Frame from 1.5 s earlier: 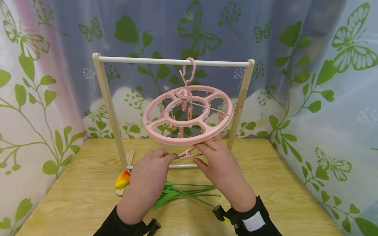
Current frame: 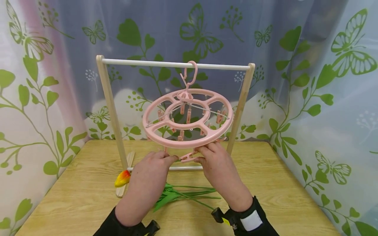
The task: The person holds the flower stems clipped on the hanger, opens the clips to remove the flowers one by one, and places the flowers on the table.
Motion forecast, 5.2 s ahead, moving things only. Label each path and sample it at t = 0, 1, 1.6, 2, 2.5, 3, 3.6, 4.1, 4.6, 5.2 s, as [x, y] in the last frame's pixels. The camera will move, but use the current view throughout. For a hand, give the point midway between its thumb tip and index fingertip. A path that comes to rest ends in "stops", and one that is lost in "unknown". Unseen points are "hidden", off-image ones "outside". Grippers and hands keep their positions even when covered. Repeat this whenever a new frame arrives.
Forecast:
left hand: [174, 160] [174, 165] [177, 163] [177, 163] [168, 157] [167, 155] [167, 156] [167, 158] [167, 161] [167, 162]
right hand: [194, 153] [194, 150] [193, 161] [194, 161] [197, 158] [197, 157] [196, 158] [195, 159] [195, 160] [193, 163]

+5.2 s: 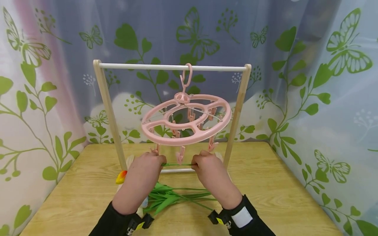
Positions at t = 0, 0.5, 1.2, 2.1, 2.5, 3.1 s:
orange-yellow artificial tulip with green stem: [169, 165] [170, 168] [171, 171] [171, 178] [171, 182] hidden
left hand: [166, 164] [165, 167] [164, 171] [164, 175] [164, 178] unknown
right hand: [192, 165] [192, 166] [192, 170] [192, 177] [191, 179] unknown

